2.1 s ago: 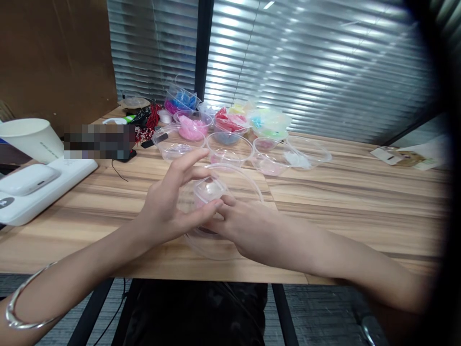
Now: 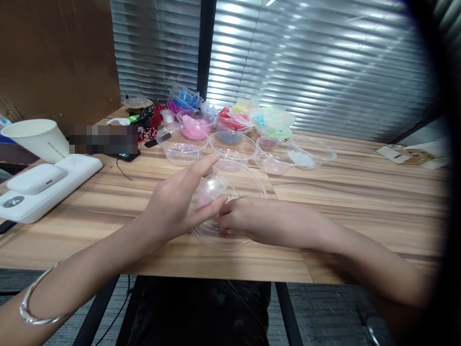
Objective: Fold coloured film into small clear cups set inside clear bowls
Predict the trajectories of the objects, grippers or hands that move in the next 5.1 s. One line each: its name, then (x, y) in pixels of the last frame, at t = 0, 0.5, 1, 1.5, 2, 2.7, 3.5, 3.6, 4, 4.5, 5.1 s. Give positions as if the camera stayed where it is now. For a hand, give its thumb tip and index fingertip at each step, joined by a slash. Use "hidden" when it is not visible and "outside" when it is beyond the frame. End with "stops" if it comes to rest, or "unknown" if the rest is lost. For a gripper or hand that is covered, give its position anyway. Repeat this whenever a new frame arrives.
small clear plastic bag with pink pieces: (209, 192) (211, 188) (211, 188) (212, 188) (215, 194) (215, 194) (214, 195) (214, 195) (215, 196) (217, 197) (213, 192)
left hand: (220, 197)/(220, 157) (220, 193)/(219, 160) (222, 194)/(220, 161) (223, 195)/(220, 165) (226, 205)/(224, 164) (227, 205)/(226, 166) (228, 205)/(226, 168) (227, 205)/(227, 169) (229, 208)/(228, 171) (228, 209)/(227, 168) (226, 204)/(224, 162)

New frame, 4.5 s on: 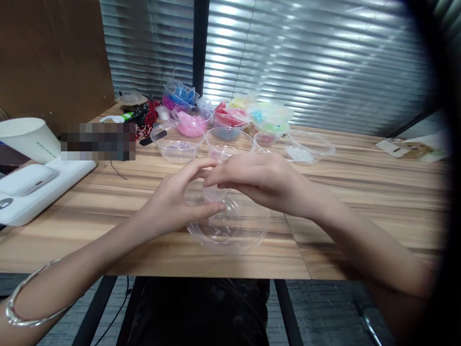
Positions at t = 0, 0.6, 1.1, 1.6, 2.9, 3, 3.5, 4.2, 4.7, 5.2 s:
small clear plastic bag with pink pieces: (212, 195) (208, 190) (206, 184) (207, 184) (203, 185) (203, 185) (203, 184) stops
clear plastic bowl: (228, 217) (228, 217) (222, 196) (221, 194) (211, 187) stops
left hand: (224, 207)/(222, 164) (221, 202)/(219, 159) (212, 192)/(212, 155) (215, 193)/(217, 160) (213, 191)/(216, 162) (214, 192)/(216, 162) (213, 190)/(216, 162) (212, 188)/(214, 161) (211, 187)/(215, 164) (210, 184)/(212, 163)
right hand: (224, 186)/(207, 192) (241, 181)/(225, 204) (226, 213)/(206, 210) (214, 217)/(224, 226) (201, 206)/(203, 215) (201, 206)/(201, 215) (200, 208)/(201, 214) (204, 210)/(206, 218) (210, 200)/(212, 212) (205, 203)/(206, 214)

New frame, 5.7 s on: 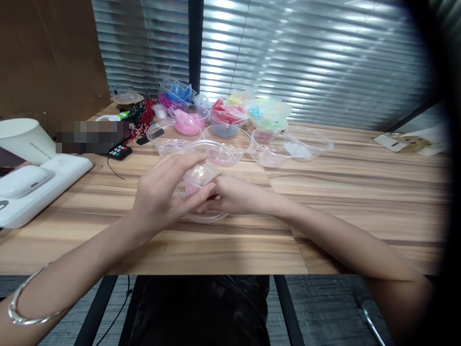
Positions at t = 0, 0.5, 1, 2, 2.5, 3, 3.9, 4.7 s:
small clear plastic bag with pink pieces: (199, 180) (198, 180) (197, 180) (198, 180) (203, 188) (206, 186) (205, 189) (208, 198)
clear plastic bowl: (207, 182) (207, 182) (207, 183) (228, 205) (228, 205) (228, 205) (228, 209) (235, 218)
left hand: (208, 183)/(209, 160) (209, 183)/(211, 161) (207, 183)/(209, 161) (209, 183)/(205, 156) (216, 196)/(212, 159) (216, 195)/(213, 159) (214, 195)/(211, 162) (216, 204)/(216, 168)
right hand: (200, 207)/(201, 214) (198, 207)/(206, 213) (201, 207)/(200, 214) (219, 163)/(216, 168) (213, 180)/(202, 179) (223, 171)/(223, 174) (238, 220)/(241, 222) (259, 132)/(249, 142)

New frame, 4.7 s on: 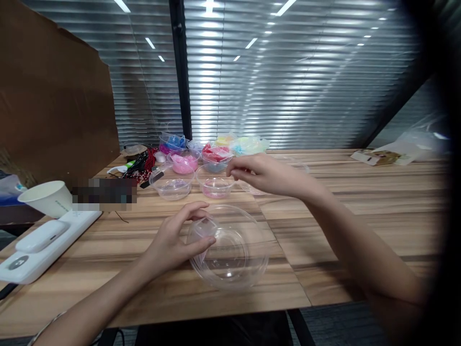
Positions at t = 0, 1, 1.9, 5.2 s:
small clear plastic bag with pink pieces: (202, 234) (174, 213) (179, 220) (216, 277)
clear plastic bowl: (228, 250) (268, 239) (354, 253) (341, 148)
left hand: (210, 239)/(207, 205) (172, 209)/(154, 185) (180, 217)/(165, 194) (239, 271)/(224, 253)
right hand: (235, 174)/(231, 181) (285, 272)/(260, 262) (304, 291)/(294, 267) unknown

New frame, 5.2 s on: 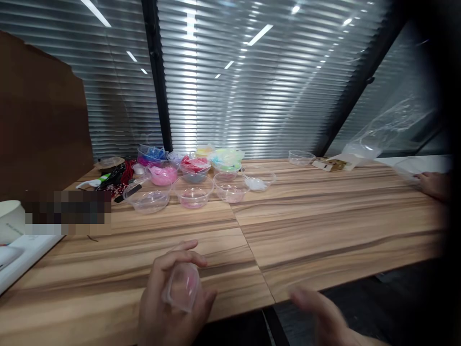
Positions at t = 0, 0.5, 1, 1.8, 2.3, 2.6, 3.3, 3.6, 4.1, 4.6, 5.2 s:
small clear plastic bag with pink pieces: (183, 286) (163, 284) (148, 291) (126, 273) (175, 213) (183, 212) (171, 208) (171, 213) (196, 234) (197, 241) (198, 240)
clear plastic bowl with pink pieces: (231, 188) (231, 188) (236, 194) (211, 235) (209, 246) (207, 267) (201, 263) stops
left hand: (205, 278)/(191, 261) (185, 276)/(170, 263) (176, 279)/(154, 265) (148, 264)/(132, 235) (191, 219)/(184, 196) (193, 209)/(186, 196) (174, 211)/(156, 198) (173, 215)/(153, 197) (201, 245)/(189, 202) (203, 244)/(193, 203) (204, 245)/(194, 205)

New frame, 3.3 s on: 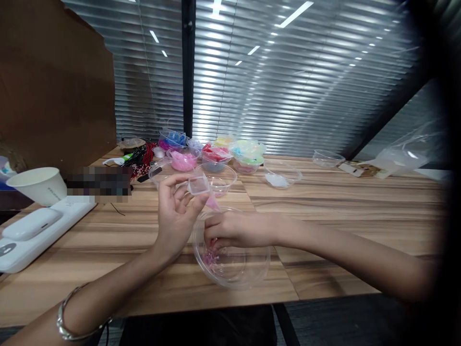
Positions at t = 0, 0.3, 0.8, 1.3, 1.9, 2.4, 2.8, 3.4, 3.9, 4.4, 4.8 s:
small clear plastic bag with pink pieces: (204, 191) (204, 196) (227, 220) (227, 228) (227, 227) (226, 227) (219, 219) (212, 208) (215, 213) (223, 221) (226, 225)
clear plastic bowl with pink pieces: (232, 250) (232, 250) (232, 250) (232, 250) (232, 250) (232, 250) (227, 242) (229, 235) (231, 240) stops
left hand: (208, 194)/(189, 179) (207, 198)/(187, 177) (230, 232)/(222, 188) (233, 231)/(224, 190) (234, 232)/(224, 191) (234, 230)/(223, 190) (227, 217)/(219, 188) (222, 210)/(212, 189) (219, 205)/(211, 190) (228, 219)/(215, 184) (231, 228)/(221, 184)
right hand: (215, 250)/(215, 254) (225, 240)/(228, 246) (243, 195)/(244, 196) (236, 209)/(232, 208) (239, 212)/(224, 208) (250, 203)/(233, 209) (233, 255)/(222, 267) (220, 261)/(214, 266) (227, 256)/(226, 267) (246, 224)/(243, 228) (233, 211)/(229, 212)

